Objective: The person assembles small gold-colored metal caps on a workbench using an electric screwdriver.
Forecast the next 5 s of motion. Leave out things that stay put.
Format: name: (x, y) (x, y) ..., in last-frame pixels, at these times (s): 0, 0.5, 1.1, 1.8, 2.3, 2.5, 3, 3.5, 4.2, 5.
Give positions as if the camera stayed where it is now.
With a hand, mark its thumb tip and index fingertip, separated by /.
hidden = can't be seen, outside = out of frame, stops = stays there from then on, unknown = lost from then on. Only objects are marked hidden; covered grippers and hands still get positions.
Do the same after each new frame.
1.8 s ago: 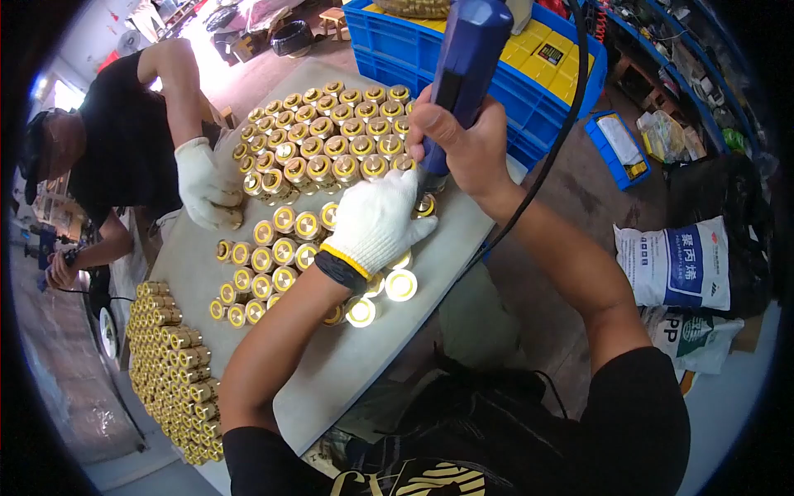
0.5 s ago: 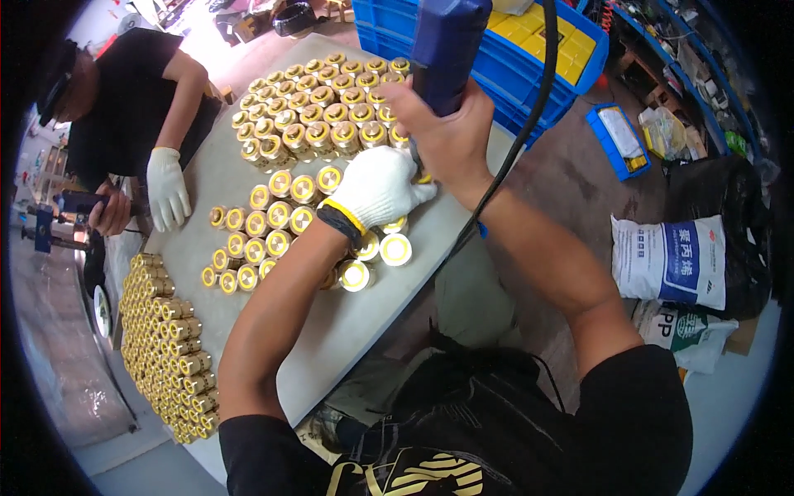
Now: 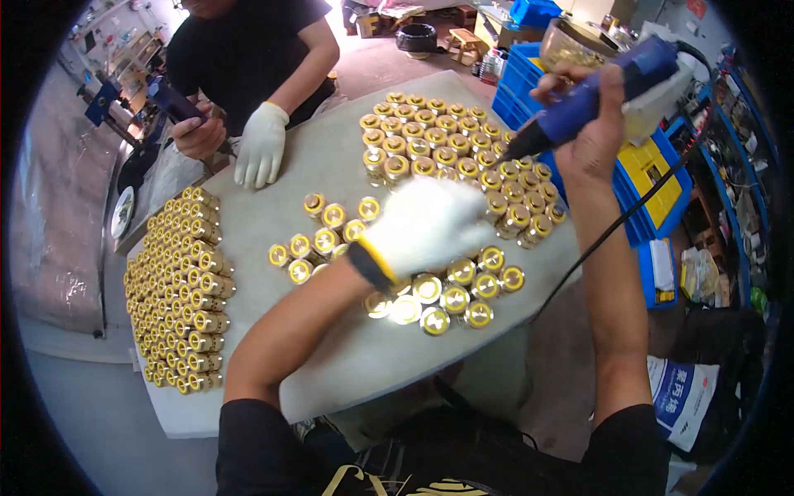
blue electric screwdriver: (586, 102) (392, 62) (360, 76) (350, 78) (348, 84) (349, 86) (356, 81) (368, 59) (281, 109) (258, 121)
gold metal cap: hidden (375, 164) (374, 182) (374, 181) (374, 182) (375, 181) (375, 180) (357, 199) hidden hidden
left hand: (480, 232)/(469, 221) (378, 171)/(358, 156) (373, 198)/(370, 168) (380, 195)/(360, 180) (378, 193)/(359, 183) (376, 195)/(362, 179) (378, 195)/(362, 177) (354, 185)/(349, 182) (317, 226)/(318, 199) (323, 228)/(321, 200)
right hand: (616, 68)/(570, 66) (354, 62)/(367, 72) (321, 112)/(334, 104) (321, 72)/(333, 81) (317, 111)/(327, 108) (315, 116)/(325, 110) (318, 100)/(336, 108) (342, 37)/(350, 54) (255, 131)/(270, 129) (234, 166)/(247, 155)

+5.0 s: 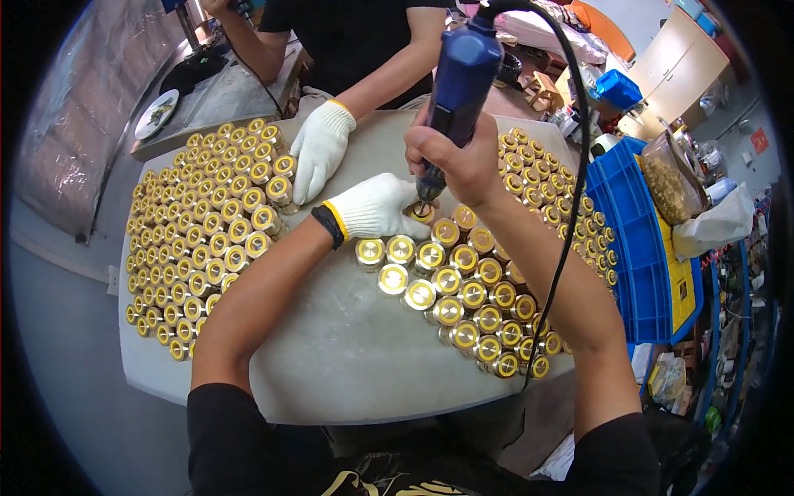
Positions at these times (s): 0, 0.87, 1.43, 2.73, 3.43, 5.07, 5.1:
blue electric screwdriver: (457, 105) (462, 106) (599, 136) (585, 142) (580, 148) (599, 349) (598, 348)
left hand: (420, 233)/(423, 202) (423, 227)/(407, 208) (490, 218)/(497, 181) (512, 231)/(506, 207) (511, 233)/(492, 209) (383, 282)/(330, 226) (386, 290)/(332, 234)
right hand: (404, 136)/(414, 129) (408, 111)/(423, 122) (580, 109)/(574, 125) (556, 133)/(553, 143) (550, 139)/(550, 151) (616, 337)/(603, 336) (612, 335)/(600, 334)

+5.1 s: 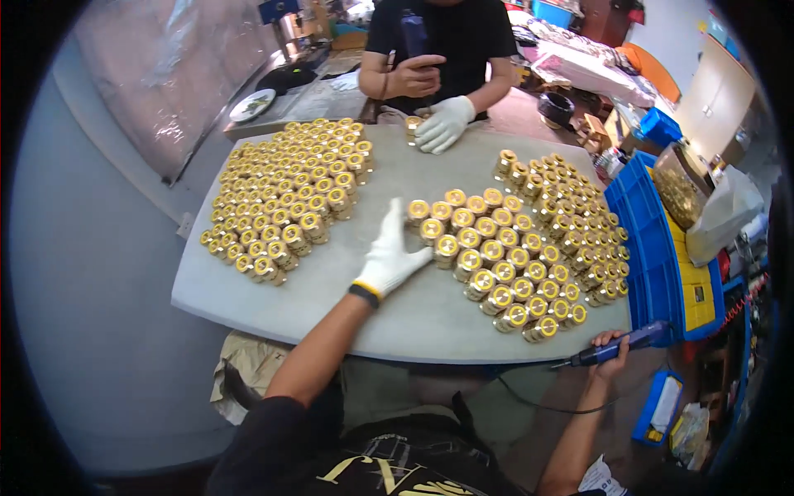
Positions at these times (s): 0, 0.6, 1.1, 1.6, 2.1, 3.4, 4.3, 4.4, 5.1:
pair of gold metal caps: (424, 222) (408, 220) (358, 182) hidden hidden hidden hidden hidden hidden
pair of gold metal caps: (448, 207) (448, 207) (448, 207) (450, 211) hidden (367, 190) hidden hidden hidden
pair of gold metal caps: hidden hidden hidden hidden (460, 252) (437, 257) (329, 232) (329, 232) hidden
pair of gold metal caps: hidden hidden hidden hidden hidden hidden (476, 254) (472, 251) (352, 228)
left hand: (428, 250)/(394, 199) (403, 229)/(410, 189) (377, 209)/(384, 187) (449, 249)/(466, 189) (403, 210)/(424, 195) (435, 273)/(447, 231) (482, 279)/(467, 220) (479, 278)/(461, 222) (360, 232)/(361, 219)

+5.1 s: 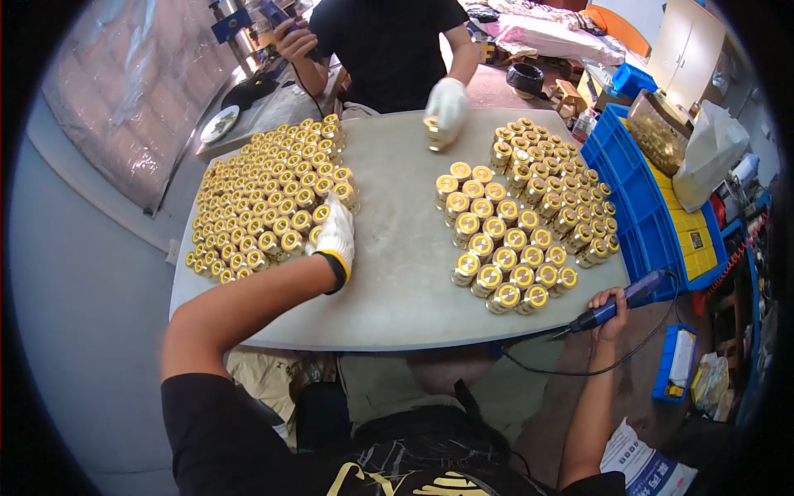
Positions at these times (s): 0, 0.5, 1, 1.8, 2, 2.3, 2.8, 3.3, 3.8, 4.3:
pair of gold metal caps: (453, 181) (447, 184) (442, 206) hidden hidden hidden hidden hidden hidden hidden
pair of gold metal caps: hidden hidden hidden (466, 206) (466, 206) (466, 206) (439, 231) (436, 242) (439, 252) (442, 264)
left hand: (334, 229)/(333, 215) (447, 221)/(459, 166) (449, 235)/(446, 183) (416, 236)/(423, 203) (473, 149)/(480, 157) (486, 162)/(491, 187) (438, 241)/(445, 202) (447, 281)/(439, 211) (443, 289)/(451, 221) (449, 294)/(458, 234)

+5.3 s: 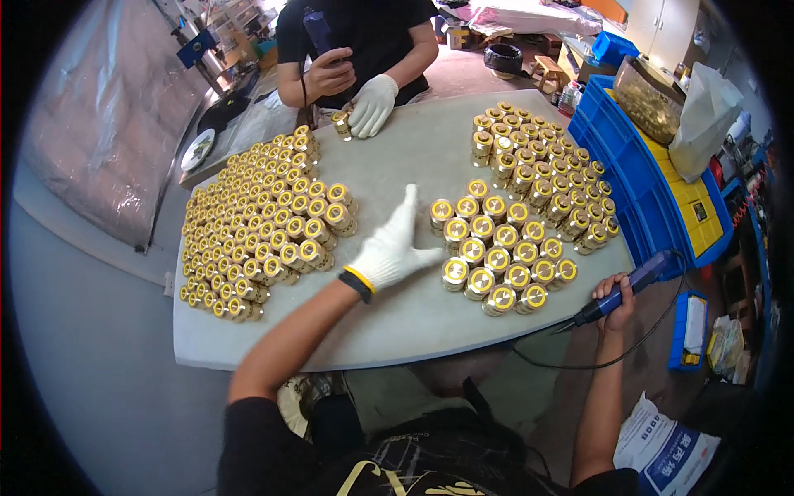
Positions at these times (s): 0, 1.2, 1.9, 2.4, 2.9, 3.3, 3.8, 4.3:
pair of gold metal caps: (449, 223) (381, 207) (341, 209) (341, 209) hidden hidden hidden hidden
pair of gold metal caps: hidden (477, 198) (472, 202) (407, 199) (377, 200) hidden hidden hidden
pair of gold metal caps: hidden (462, 263) (462, 263) (462, 263) (462, 263) (462, 261) (392, 284) (330, 246)
left hand: (438, 255)/(405, 187) (395, 243)/(406, 220) (470, 241)/(481, 167) (382, 211)/(409, 187) (397, 220)/(396, 202) (454, 301)/(471, 228) (398, 267)/(412, 249) (355, 273)/(356, 241)

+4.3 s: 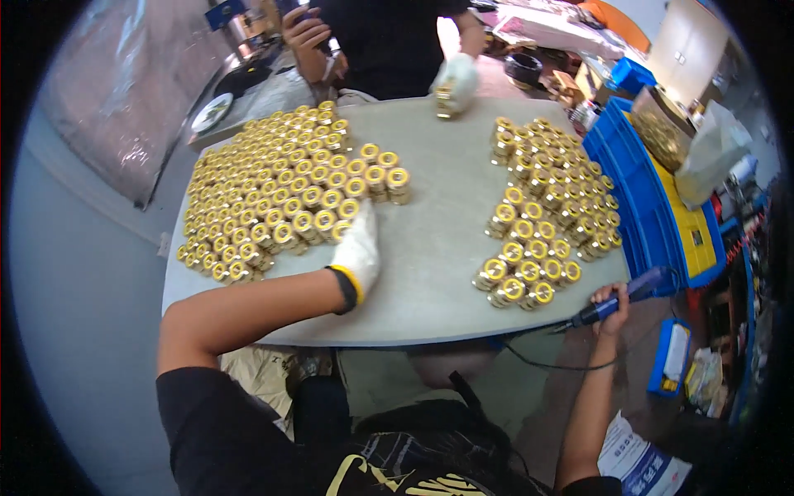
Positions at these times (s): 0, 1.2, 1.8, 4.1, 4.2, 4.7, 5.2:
pair of gold metal caps: (500, 264) (398, 218) (369, 215) hidden hidden hidden hidden
pair of gold metal caps: hidden hidden hidden (527, 221) (527, 221) (527, 221) (514, 256)
left hand: (367, 251)/(372, 220) (401, 256)/(415, 228) (508, 246)/(513, 174) (292, 282)/(302, 251) (302, 302)/(305, 268) (467, 306)/(476, 221) (503, 276)/(518, 228)

